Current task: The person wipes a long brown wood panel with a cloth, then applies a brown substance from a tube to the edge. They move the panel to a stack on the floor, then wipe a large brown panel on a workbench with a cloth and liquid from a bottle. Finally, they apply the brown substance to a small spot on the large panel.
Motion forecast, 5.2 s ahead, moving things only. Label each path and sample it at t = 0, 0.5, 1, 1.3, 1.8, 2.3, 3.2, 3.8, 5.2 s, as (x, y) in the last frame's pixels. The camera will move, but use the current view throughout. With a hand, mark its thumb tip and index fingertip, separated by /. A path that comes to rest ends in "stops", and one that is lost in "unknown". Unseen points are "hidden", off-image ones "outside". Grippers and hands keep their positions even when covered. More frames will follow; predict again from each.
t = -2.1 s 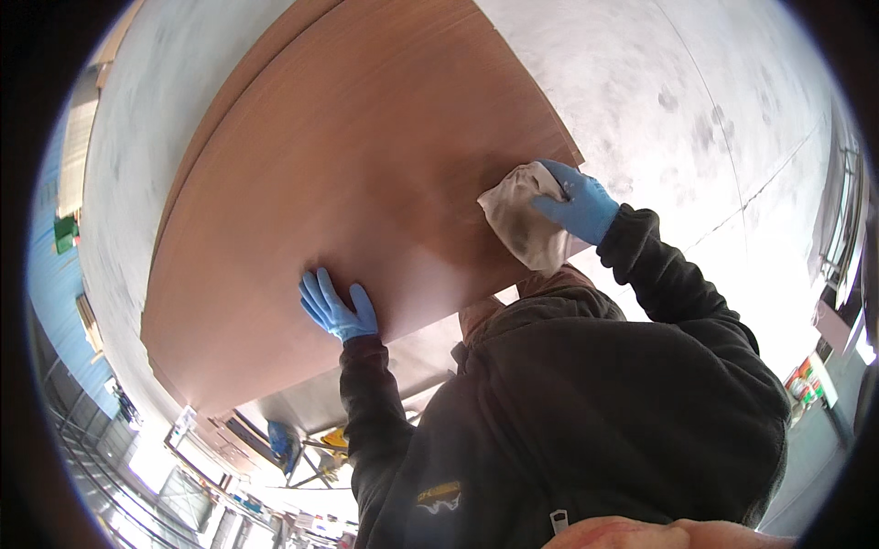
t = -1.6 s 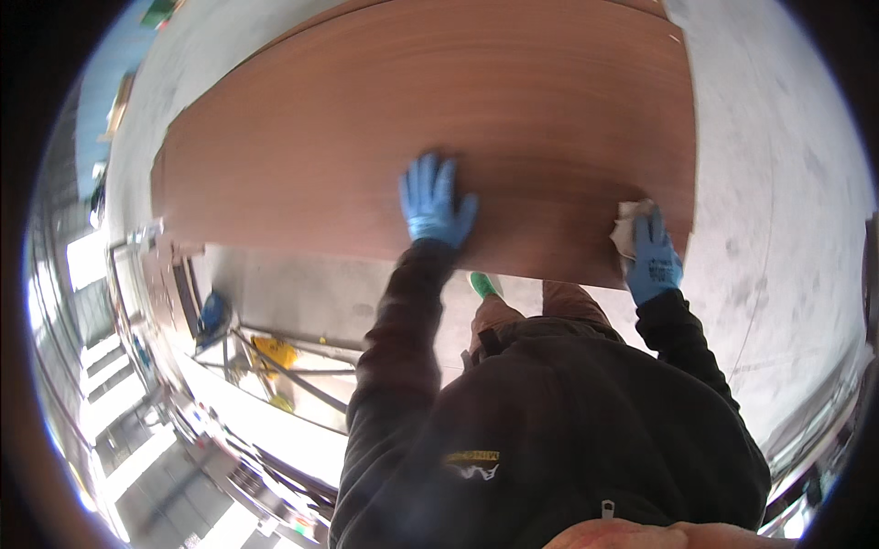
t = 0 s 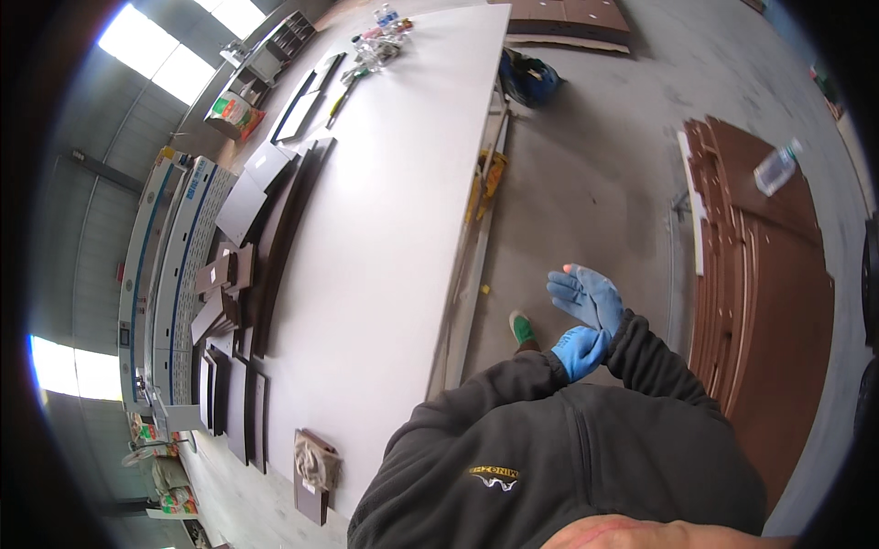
brown filler tube: hidden hidden hidden hidden hidden (355, 58) (355, 72) (366, 24) (416, 66)
left hand: (607, 336)/(600, 355) (541, 173)/(541, 189) (421, 100)/(418, 101) (408, 99)/(393, 105) (411, 105)/(392, 108) (413, 107)/(393, 107) (413, 102)/(395, 106) (413, 103)/(394, 106) (417, 68)/(414, 71)
right hand: (583, 269)/(568, 268) (518, 134)/(514, 141) (468, 60)/(469, 65) (449, 47)/(450, 51) (391, 43)/(390, 47) (377, 54)/(366, 47) (363, 70)/(362, 72) (382, 28)/(379, 32) (408, 24)/(413, 26)

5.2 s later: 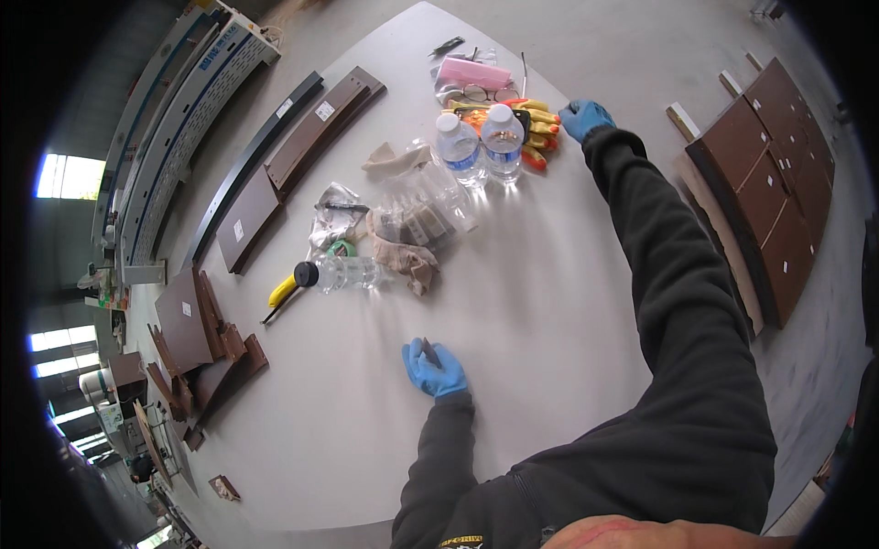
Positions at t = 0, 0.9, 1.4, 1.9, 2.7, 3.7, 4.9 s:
brown filler tube: (430, 353) (438, 351) (437, 345) (424, 357) hidden outside outside
brown-framed eyeglasses: (488, 93) (470, 55) (430, 62) (297, 508) outside outside hidden
pink rectangular case: (474, 73) (479, 82) (391, 145) (391, 145) hidden hidden hidden
left hand: (434, 348)/(427, 343) (442, 346)/(432, 347) (444, 340)/(433, 341) (438, 350)/(433, 352) outside outside outside
right hand: (562, 113)/(570, 118) (488, 48)/(495, 45) (446, 9)/(457, 1) outside/(306, 541) outside outside outside

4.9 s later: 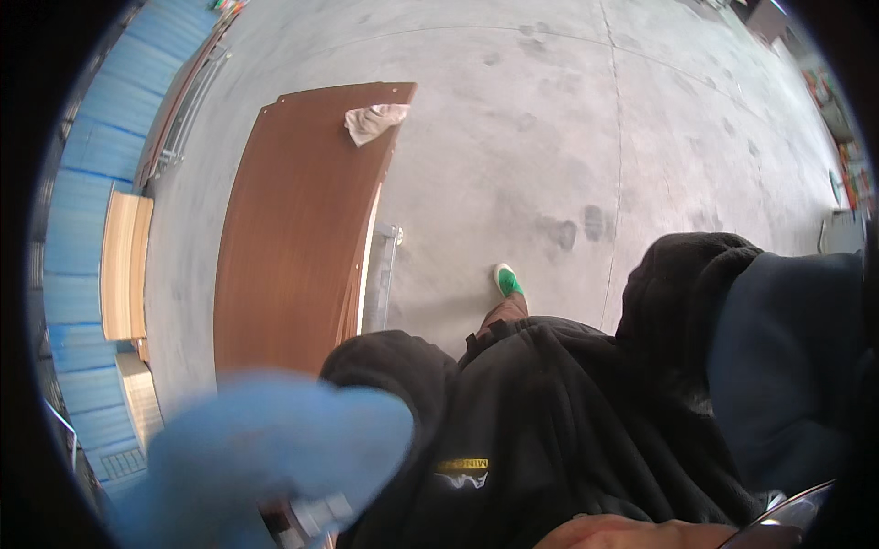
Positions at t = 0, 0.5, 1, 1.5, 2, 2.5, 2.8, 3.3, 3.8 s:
brown filler tube: (302, 522) (358, 25) (358, 27) (344, 45) (340, 50) (325, 52) (327, 61) stops
left hand: (252, 309)/(255, 227) (366, 21)/(375, 14) (367, 26)/(366, 24) (341, 57)/(347, 59) (336, 65)/(341, 69) (298, 96)/(306, 93) stops
right hand: (788, 257)/(822, 221) (430, 23)/(416, 4) (363, 27)/(355, 29) (344, 47)/(341, 51) (334, 60)/(335, 63) (319, 63)/(320, 63) (319, 72)/(322, 72) stops

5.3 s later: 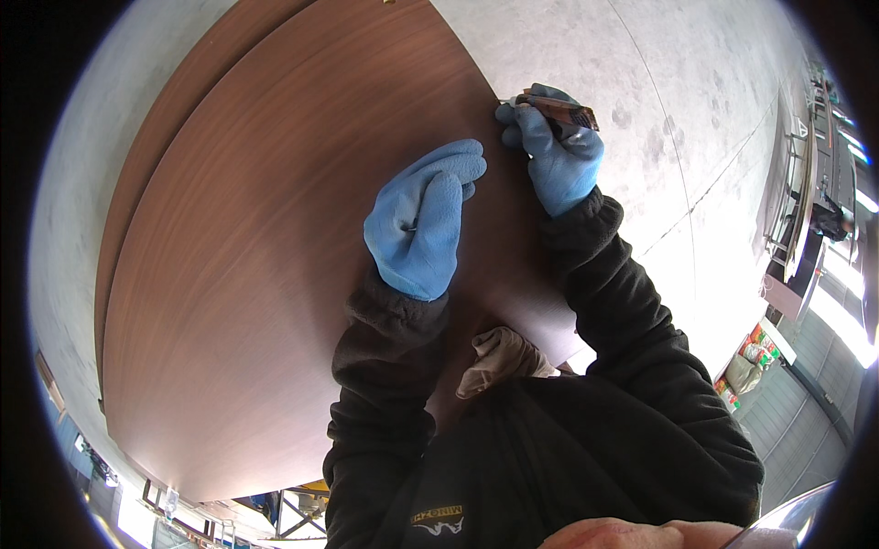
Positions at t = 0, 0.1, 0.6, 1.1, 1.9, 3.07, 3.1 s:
brown filler tube: (559, 110) (557, 107) (551, 97) (544, 86) (548, 92) (572, 122) (572, 122)
left hand: (446, 179)/(466, 159) (444, 175)/(464, 155) (439, 162)/(459, 138) (434, 149)/(449, 123) (436, 156)/(459, 137) (468, 199)/(486, 170) (467, 199)/(486, 173)
right hand: (524, 109)/(522, 90) (523, 106)/(522, 88) (515, 95)/(514, 78) (508, 88)/(507, 71) (512, 92)/(512, 73) (536, 120)/(534, 102) (535, 120)/(535, 102)

